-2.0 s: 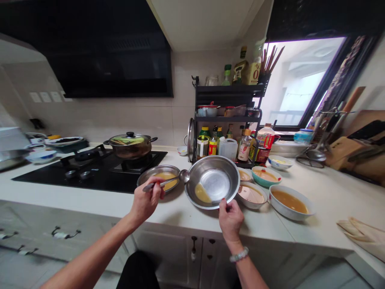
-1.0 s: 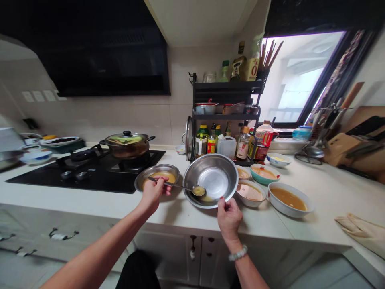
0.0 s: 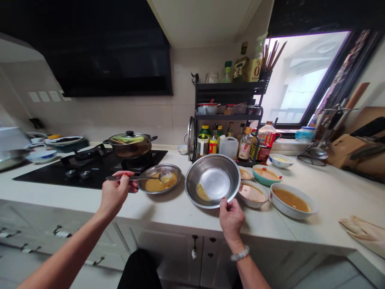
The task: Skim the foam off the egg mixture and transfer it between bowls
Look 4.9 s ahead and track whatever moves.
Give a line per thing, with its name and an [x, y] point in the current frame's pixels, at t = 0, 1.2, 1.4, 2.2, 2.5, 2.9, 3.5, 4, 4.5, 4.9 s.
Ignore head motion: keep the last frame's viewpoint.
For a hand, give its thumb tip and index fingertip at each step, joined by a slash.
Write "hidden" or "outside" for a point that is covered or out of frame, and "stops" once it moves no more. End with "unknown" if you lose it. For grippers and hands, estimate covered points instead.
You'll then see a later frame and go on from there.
small steel ladle with dark handle: [142, 178] [178, 185] [180, 186] [184, 184] [185, 184] [188, 186] [182, 184] [153, 176] [141, 177] [139, 174]
left hand: [131, 176]/[133, 175] [168, 191]/[173, 190] [172, 191]/[177, 190] [176, 189]/[181, 191] [178, 189]/[183, 189] [183, 186]/[186, 187] [167, 176]/[168, 176] [139, 173]/[142, 171] [130, 175]/[133, 172] [132, 178]/[136, 175]

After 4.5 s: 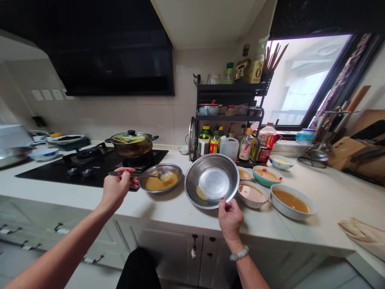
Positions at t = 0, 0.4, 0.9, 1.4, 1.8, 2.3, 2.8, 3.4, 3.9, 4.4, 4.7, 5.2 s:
small steel ladle with dark handle: [143, 176] [141, 173] [141, 174] [144, 174] [144, 175] [143, 177] [147, 183] [144, 171] [175, 175] [150, 177] [150, 181] [141, 174]
left hand: [131, 173]/[134, 171] [134, 177]/[138, 173] [133, 178]/[137, 175] [137, 179]/[141, 176] [136, 179]/[141, 178] [135, 181]/[140, 179] [140, 181]/[144, 180] [131, 168]/[134, 165] [167, 173]/[171, 173] [143, 178]/[147, 177] [144, 179]/[147, 179] [129, 168]/[131, 170]
right hand: [223, 199]/[225, 211] [223, 198]/[225, 210] [224, 197]/[226, 209] [224, 195]/[226, 207] [226, 193]/[225, 203] [222, 192]/[221, 203] [221, 193]/[221, 203] [221, 192]/[221, 203] [219, 193]/[220, 204] [214, 198]/[216, 209] [211, 200]/[211, 210] [205, 207]/[205, 214]

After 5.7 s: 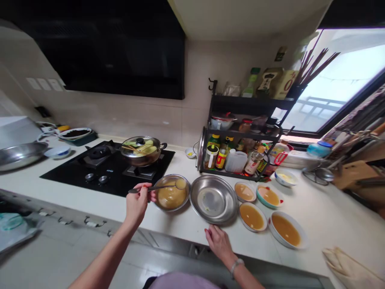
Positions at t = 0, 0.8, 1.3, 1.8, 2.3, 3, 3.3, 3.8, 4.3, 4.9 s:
small steel ladle with dark handle: [159, 187] [200, 198] [166, 202] [157, 200] [178, 194] [171, 194] [166, 202] [157, 200] [184, 197] [170, 195]
left hand: [148, 186]/[150, 185] [194, 212]/[200, 208] [164, 209]/[167, 206] [147, 202]/[149, 201] [167, 195]/[169, 195] [166, 204]/[168, 200] [161, 207]/[162, 205] [147, 202]/[149, 201] [173, 198]/[176, 198] [163, 204]/[166, 202]

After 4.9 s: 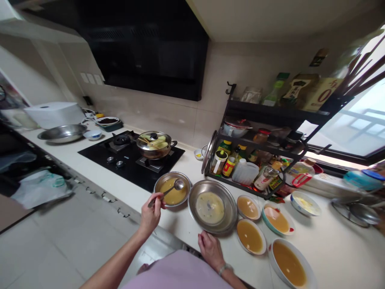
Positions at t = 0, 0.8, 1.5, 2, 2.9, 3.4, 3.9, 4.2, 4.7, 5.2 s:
small steel ladle with dark handle: [168, 191] [155, 193] [191, 204] [162, 195] [166, 193] [192, 205] [159, 191] [158, 193] [162, 191] [191, 205]
left hand: [160, 198]/[163, 196] [146, 192]/[148, 192] [184, 212]/[190, 210] [158, 200]/[160, 198] [156, 191]/[158, 191] [184, 218]/[191, 217] [154, 195]/[157, 193] [148, 192]/[151, 192] [151, 190]/[153, 189] [184, 217]/[190, 215]

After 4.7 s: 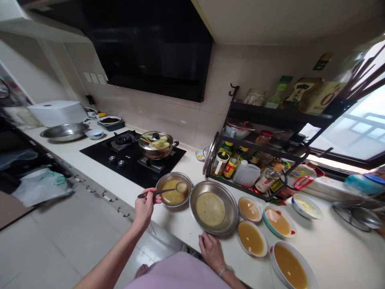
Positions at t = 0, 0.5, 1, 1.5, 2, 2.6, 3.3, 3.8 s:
small steel ladle with dark handle: [164, 191] [193, 206] [164, 196] [161, 197] [174, 195] [178, 193] [159, 196] [170, 193]
left hand: [153, 190]/[155, 189] [186, 217]/[192, 215] [159, 201]/[162, 199] [150, 195]/[152, 195] [163, 193]/[166, 194] [168, 204]/[173, 201] [148, 195]/[151, 195] [160, 192]/[162, 192]

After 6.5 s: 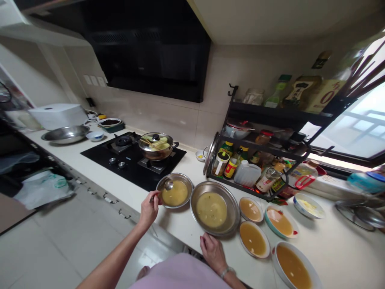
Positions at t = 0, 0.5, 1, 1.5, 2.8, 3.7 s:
small steel ladle with dark handle: [161, 191] [160, 192] [168, 192] [193, 205] [163, 193] [179, 192]
left hand: [158, 195]/[160, 193] [150, 192]/[152, 191] [156, 191]/[158, 190] [185, 216]/[190, 214] [151, 193]/[154, 192] [170, 202]/[174, 199]

